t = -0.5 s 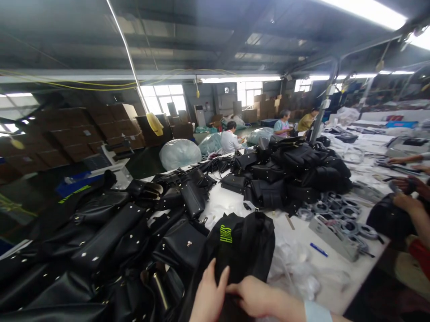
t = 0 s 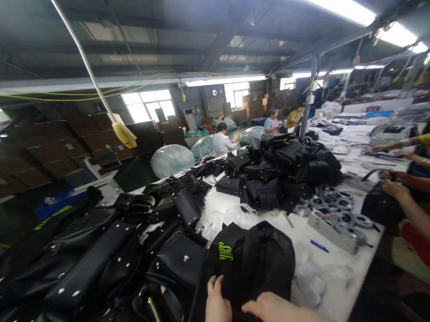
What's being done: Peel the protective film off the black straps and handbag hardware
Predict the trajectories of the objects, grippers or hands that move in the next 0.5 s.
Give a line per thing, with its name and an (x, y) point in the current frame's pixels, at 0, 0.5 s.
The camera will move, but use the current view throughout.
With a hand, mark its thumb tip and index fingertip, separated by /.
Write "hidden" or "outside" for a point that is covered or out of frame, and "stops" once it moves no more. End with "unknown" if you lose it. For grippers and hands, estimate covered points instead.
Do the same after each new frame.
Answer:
left hand: (218, 305)/(221, 278) (207, 314)/(209, 301)
right hand: outside/(243, 317) (273, 290)/(265, 282)

